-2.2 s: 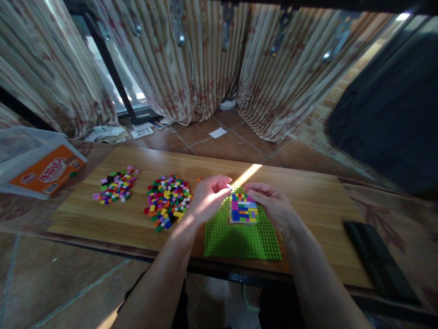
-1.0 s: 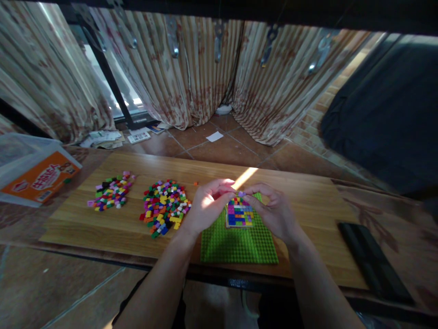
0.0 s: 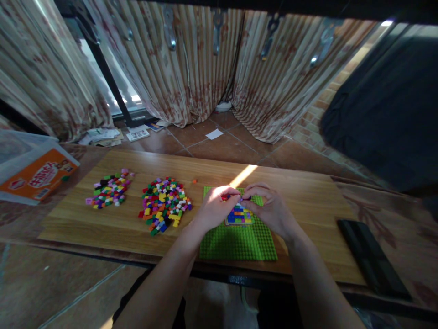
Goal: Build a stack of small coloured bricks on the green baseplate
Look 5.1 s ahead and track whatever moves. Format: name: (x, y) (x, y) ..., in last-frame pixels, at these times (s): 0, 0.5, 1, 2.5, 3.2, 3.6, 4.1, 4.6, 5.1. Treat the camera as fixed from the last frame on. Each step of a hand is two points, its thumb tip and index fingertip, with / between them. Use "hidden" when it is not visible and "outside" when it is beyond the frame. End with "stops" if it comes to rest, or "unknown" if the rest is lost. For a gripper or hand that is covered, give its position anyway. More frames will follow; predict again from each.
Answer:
small purple brick: hidden hidden hidden (229, 187) (240, 190) (250, 195) (244, 201) (246, 199) (249, 197)
left hand: (239, 197)/(243, 199) (239, 196)/(243, 199) (239, 197)/(242, 201) (231, 185)/(231, 182) (242, 189)/(238, 197) (234, 185)/(234, 187) (241, 192)/(243, 200) (246, 198)/(246, 199) (247, 198)/(246, 199)
right hand: (242, 201)/(241, 200) (243, 197)/(241, 197) (242, 200)/(240, 198) (246, 192)/(243, 190) (243, 194)/(238, 193) (252, 195)/(250, 197) (246, 201)/(242, 202) (246, 199)/(243, 200) (253, 195)/(249, 196)

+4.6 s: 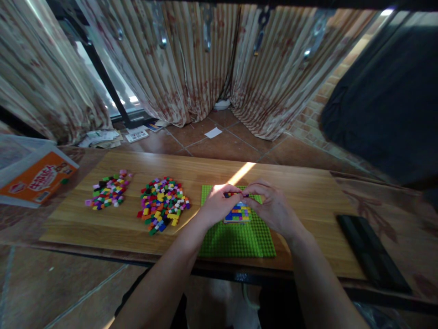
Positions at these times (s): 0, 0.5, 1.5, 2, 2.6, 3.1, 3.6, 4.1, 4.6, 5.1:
long yellow brick: hidden hidden hidden hidden (175, 214) (177, 199) (254, 194) (248, 199) stops
left hand: (243, 196)/(244, 197) (244, 195)/(244, 197) (163, 164)/(167, 165) (150, 166)/(154, 168) (156, 168)/(158, 169) (169, 169)/(170, 170) (214, 182)/(216, 179) (237, 196)/(239, 196) stops
right hand: (243, 197)/(240, 197) (250, 192)/(246, 193) (188, 229)/(183, 230) (174, 224)/(172, 219) (179, 217)/(176, 213) (185, 203)/(177, 199) (258, 194)/(254, 197) (252, 201)/(249, 205) (249, 200)/(247, 201) (248, 199)/(248, 203)

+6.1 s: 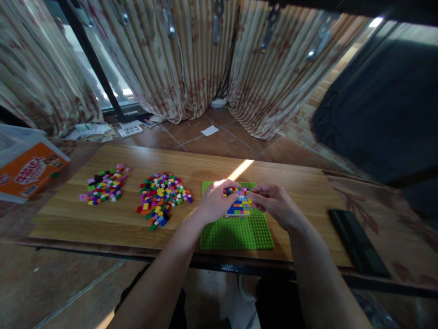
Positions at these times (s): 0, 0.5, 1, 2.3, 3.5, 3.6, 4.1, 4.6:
small yellow brick: (184, 224) (184, 224) (184, 224) (195, 214) (247, 194) stops
left hand: (237, 194)/(241, 190) (237, 194)/(241, 191) (196, 172)/(198, 170) (182, 172)/(186, 172) (225, 186)/(229, 188) stops
right hand: (246, 194)/(252, 199) (246, 193)/(250, 200) (264, 177)/(264, 186) (198, 218)/(190, 217) (248, 194)/(243, 196) (248, 194)/(242, 195) (247, 195)/(242, 191) (243, 193)/(238, 190)

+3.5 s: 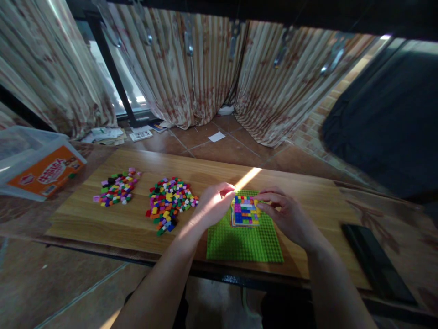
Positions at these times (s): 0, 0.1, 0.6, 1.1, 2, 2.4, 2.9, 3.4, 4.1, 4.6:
left hand: (234, 194)/(237, 196) (235, 194)/(238, 195) (236, 195)/(239, 196) (237, 194)/(240, 197) (237, 197)/(240, 199) (189, 176)/(193, 178) (146, 182)/(151, 185) (145, 183)/(149, 187) (154, 187)/(156, 193) (163, 188)/(165, 192)
right hand: (258, 203)/(252, 204) (257, 203)/(251, 204) (257, 204)/(251, 200) (252, 202)/(247, 198) (251, 203)/(248, 200) (255, 198)/(253, 199) (214, 213)/(207, 210) (159, 238)/(153, 234) (204, 214)/(199, 212) (197, 216)/(194, 212)

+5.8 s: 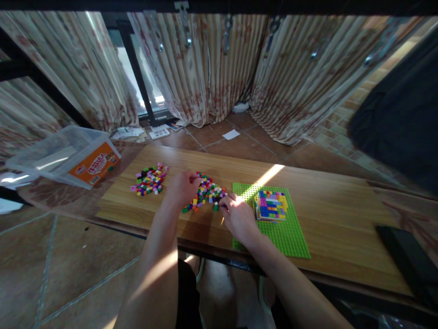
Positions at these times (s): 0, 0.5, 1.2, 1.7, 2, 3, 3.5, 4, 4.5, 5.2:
blue brick: (222, 206) (280, 178) (282, 193) (275, 198) (277, 199) (277, 199) hidden hidden hidden hidden
left hand: (199, 179)/(200, 182) (232, 179)/(235, 179) (263, 186)/(263, 186) (269, 192)/(269, 192) (271, 193)/(274, 194) (275, 196)/(274, 194) (230, 167)/(230, 167) (221, 166)/(221, 167) (222, 168)/(222, 169) (230, 170)/(228, 170)
right hand: (223, 206)/(219, 207) (284, 180)/(276, 176) (287, 194)/(281, 195) (279, 198)/(274, 198) (285, 193)/(282, 192) (277, 195)/(272, 190) (274, 197)/(268, 196) (220, 215)/(214, 210) (215, 214)/(212, 213) (218, 212)/(213, 210)

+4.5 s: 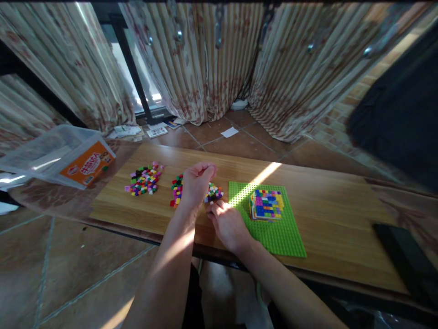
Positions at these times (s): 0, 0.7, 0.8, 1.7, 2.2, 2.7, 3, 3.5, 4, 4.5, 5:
green brick: (209, 208) hidden hidden (277, 197) (275, 198) (279, 199) (278, 199) (279, 199) hidden hidden hidden
left hand: (217, 167)/(217, 168) (225, 169)/(223, 169) (225, 168)/(223, 169) (267, 196)/(269, 185) (273, 203)/(276, 191) (273, 203)/(275, 190) (273, 202)/(275, 191) (270, 199)/(271, 188) (218, 179)/(221, 177) (213, 195)/(217, 197) (216, 196)/(216, 199)
right hand: (211, 213)/(208, 212) (214, 211)/(209, 210) (217, 211)/(211, 211) (279, 198)/(276, 204) (276, 198)/(275, 199) (279, 197)/(280, 203) (279, 199)/(280, 203) (280, 199)/(281, 203) (294, 183)/(294, 191) (290, 182)/(289, 189) (288, 182)/(287, 188)

